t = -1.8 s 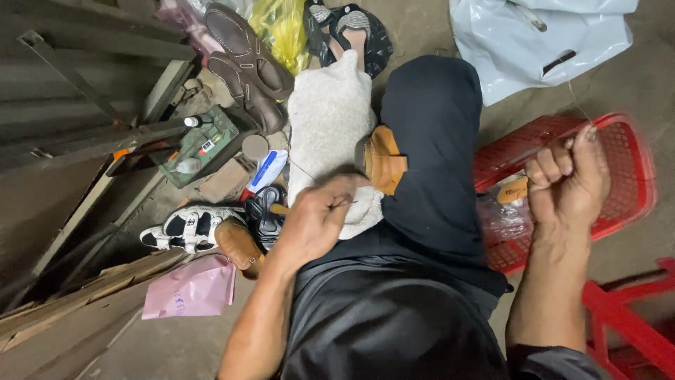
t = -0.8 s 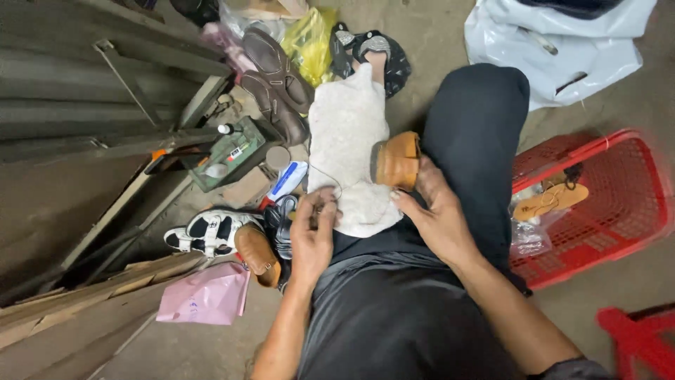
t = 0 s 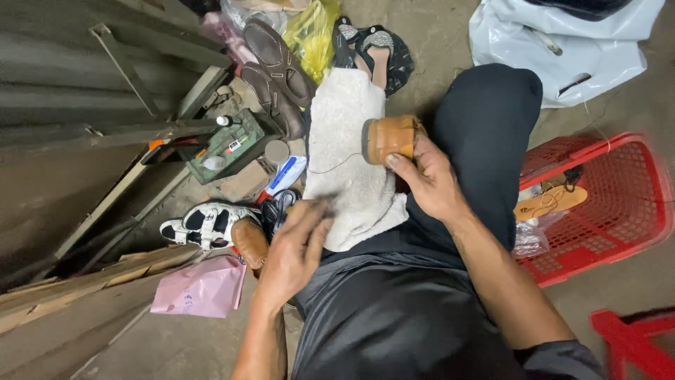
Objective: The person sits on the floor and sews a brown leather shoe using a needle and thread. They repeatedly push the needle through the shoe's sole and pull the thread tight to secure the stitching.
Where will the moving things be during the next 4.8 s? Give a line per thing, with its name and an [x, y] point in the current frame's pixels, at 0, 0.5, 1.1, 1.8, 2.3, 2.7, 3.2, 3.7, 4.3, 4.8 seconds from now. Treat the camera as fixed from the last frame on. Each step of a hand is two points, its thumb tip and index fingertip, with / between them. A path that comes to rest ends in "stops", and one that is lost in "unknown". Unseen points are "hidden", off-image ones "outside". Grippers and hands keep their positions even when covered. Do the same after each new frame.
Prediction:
tan leather shoe: [390, 139] [393, 140] [393, 140] [383, 143] [383, 145] [368, 150] [359, 155] [348, 174] [359, 164] [357, 159]
wooden-handled sewing awl: [322, 208] [338, 173] [341, 171] [347, 167] [349, 166] [340, 167] [322, 172] [299, 178] [304, 171] [305, 167]
dark sewing thread: [335, 166] [335, 166] [335, 166] hidden hidden hidden hidden hidden [376, 167] [380, 166]
left hand: [333, 224]/[342, 211] [343, 185]/[353, 169] [337, 182]/[353, 167] [316, 195]/[311, 207] [340, 185]/[362, 170] [326, 190]/[340, 183] [323, 187]/[323, 199] [283, 194]/[300, 186] [291, 185]/[299, 186] [295, 183]/[300, 192]
right hand: [390, 155]/[387, 148] [379, 163]/[378, 153] [381, 162]/[381, 149] [368, 166]/[368, 154] [371, 169]/[370, 158] [355, 171]/[358, 164] [350, 173]/[354, 166] [383, 196]/[376, 182] [401, 176]/[393, 175] [415, 197]/[402, 197]

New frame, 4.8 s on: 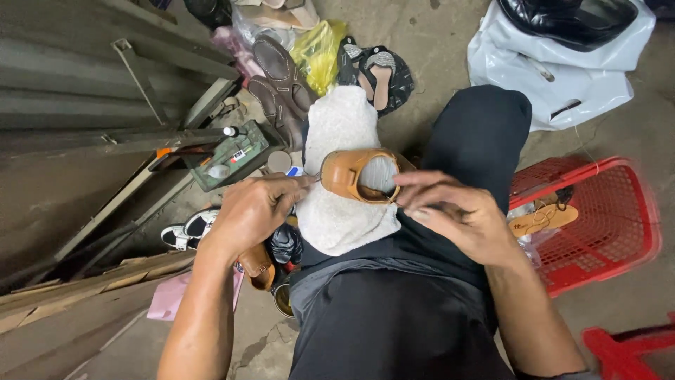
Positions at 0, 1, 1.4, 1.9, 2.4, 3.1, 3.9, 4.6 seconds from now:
tan leather shoe: [359, 175] [359, 174] [370, 166] [370, 156] [369, 157] [389, 159] [385, 156] [390, 159]
wooden-handled sewing awl: [308, 180] [321, 174] [331, 162] [334, 153] [241, 154] [291, 183] [332, 186] [293, 182]
dark sewing thread: [380, 182] hidden hidden hidden [326, 153] [339, 152] [350, 150] [344, 150]
left hand: [298, 196]/[302, 204] [304, 182]/[316, 181] [324, 174]/[330, 179] [328, 166]/[323, 173] [293, 164]/[247, 168] [321, 180]/[313, 181] [359, 186]/[351, 193] [321, 175]/[311, 176]
right hand: [412, 213]/[400, 212] [350, 173]/[341, 168] [362, 173]/[355, 159] [383, 166]/[381, 170] [380, 158]/[372, 160] [433, 166]/[450, 132] [367, 174]/[368, 139] [415, 177]/[418, 170]

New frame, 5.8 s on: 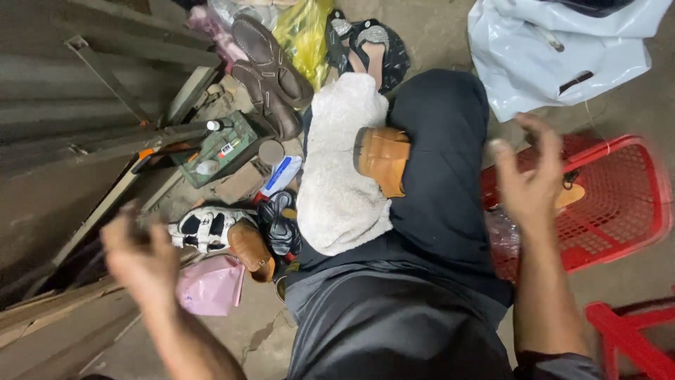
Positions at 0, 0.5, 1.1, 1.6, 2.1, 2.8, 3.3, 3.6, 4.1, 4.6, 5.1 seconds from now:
tan leather shoe: [383, 158] [383, 158] [383, 158] [382, 160] [376, 152] [374, 146] [365, 160] [364, 157] [359, 165] [353, 167] [353, 167]
wooden-handled sewing awl: [137, 225] [312, 180] [371, 178] [313, 195] [321, 190] [327, 180] [329, 178] [335, 172] [327, 173] [302, 176] [290, 181]
dark sewing thread: [327, 153] [326, 154] [321, 152] [334, 172] [334, 172] [334, 172] [334, 172] [334, 172] [334, 172] [331, 198] [304, 207]
left hand: [153, 218]/[136, 206] [334, 176]/[349, 165] [383, 166]/[403, 161] [316, 200]/[312, 171] [323, 210]/[333, 189] [319, 200]/[331, 184] [310, 211]/[336, 187] [315, 198]/[344, 175] [308, 192]/[330, 175] [284, 192]/[304, 186] [272, 196]/[293, 189]
right hand: [500, 143]/[520, 119] [483, 208]/[468, 219] [518, 120]/[517, 139] [388, 199]/[406, 160] [368, 173]/[373, 160] [368, 166]/[369, 152] [356, 180]/[358, 169] [355, 171]/[353, 163] [384, 202]/[382, 181] [426, 179]/[421, 168] [423, 214]/[418, 208]

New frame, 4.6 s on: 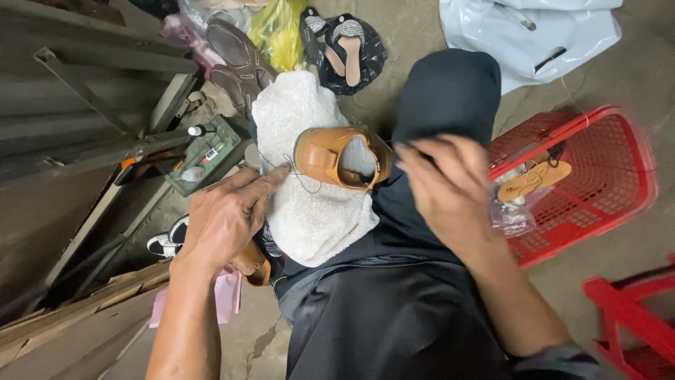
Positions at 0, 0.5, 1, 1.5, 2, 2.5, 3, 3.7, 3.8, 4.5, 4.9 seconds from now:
tan leather shoe: [342, 158] [342, 158] [331, 156] [341, 153] [344, 153] [346, 148] [351, 149] [355, 149] [355, 149] [352, 144] [378, 150]
wooden-handled sewing awl: [285, 170] [272, 175] [277, 169] [293, 157] [298, 155] [243, 179] [193, 171] [277, 176] [284, 165] [261, 221] [254, 199]
dark sewing thread: [308, 184] [278, 193] [291, 190] [301, 183] [307, 182] [316, 181] [310, 168] [308, 168] [306, 166] [281, 166] [290, 171]
left hand: [267, 187]/[287, 180] [255, 192]/[277, 184] [269, 176]/[277, 185] [265, 167]/[279, 180] [271, 170]/[296, 173] [304, 167]/[305, 169] [259, 184]/[206, 183] [308, 174]/[311, 158] [318, 157]/[317, 132] [291, 196]/[278, 229] [265, 182]/[259, 201]
right hand: [407, 163]/[401, 152] [406, 197]/[400, 192] [334, 158]/[329, 155] [333, 155]/[328, 151] [334, 157]/[328, 155] [365, 148]/[373, 170] [375, 149]/[381, 167] [366, 159]/[379, 110] [344, 167]/[358, 108] [330, 163]/[324, 127] [397, 190]/[399, 179]

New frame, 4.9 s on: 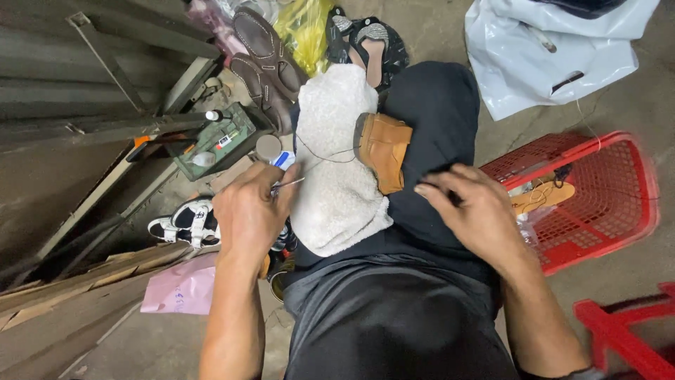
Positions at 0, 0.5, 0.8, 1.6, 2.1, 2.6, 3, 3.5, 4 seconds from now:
wooden-handled sewing awl: [278, 186] [328, 196] [342, 167] [349, 205] [333, 177] [354, 171] [351, 147] [358, 140] [319, 159]
dark sewing thread: [327, 158] [335, 159] [362, 147] [340, 155] [365, 144] [375, 145] [377, 131] [375, 124] [355, 149]
left hand: [291, 170]/[282, 189] [340, 203]/[345, 201] [348, 144]/[345, 146] [388, 201]/[393, 218] [359, 172]/[352, 187] [359, 159]/[364, 136] [378, 145]/[382, 145] [369, 149]/[381, 118] [346, 152]/[347, 128]
right hand: [420, 191]/[421, 181] [498, 110]/[489, 129] [513, 112]/[503, 128] [525, 117]/[513, 131] [525, 120]/[512, 135] [529, 121]/[517, 136] [527, 124]/[514, 138] [532, 127]/[515, 139] [526, 125]/[513, 143]

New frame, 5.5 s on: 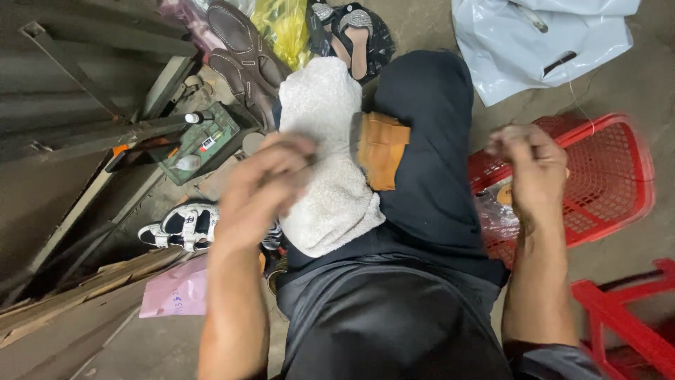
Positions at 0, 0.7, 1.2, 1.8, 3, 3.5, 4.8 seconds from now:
wooden-handled sewing awl: [285, 169] [189, 247] [321, 184] [353, 182] [284, 195] [296, 177] [314, 157]
dark sewing thread: [335, 151] [311, 167] [337, 154] [305, 163] [318, 125] stops
left hand: [306, 176]/[302, 188] [122, 210]/[136, 228] [346, 177]/[338, 130] [361, 172]/[381, 159] [291, 217]/[294, 186] [326, 176]/[313, 138] [307, 182]/[318, 155]
right hand: [507, 134]/[497, 136] [473, 146]/[462, 144] [406, 164]/[414, 144] [499, 75]/[489, 97] [366, 131]/[360, 134] [362, 151]/[365, 132] [367, 154]/[370, 134]

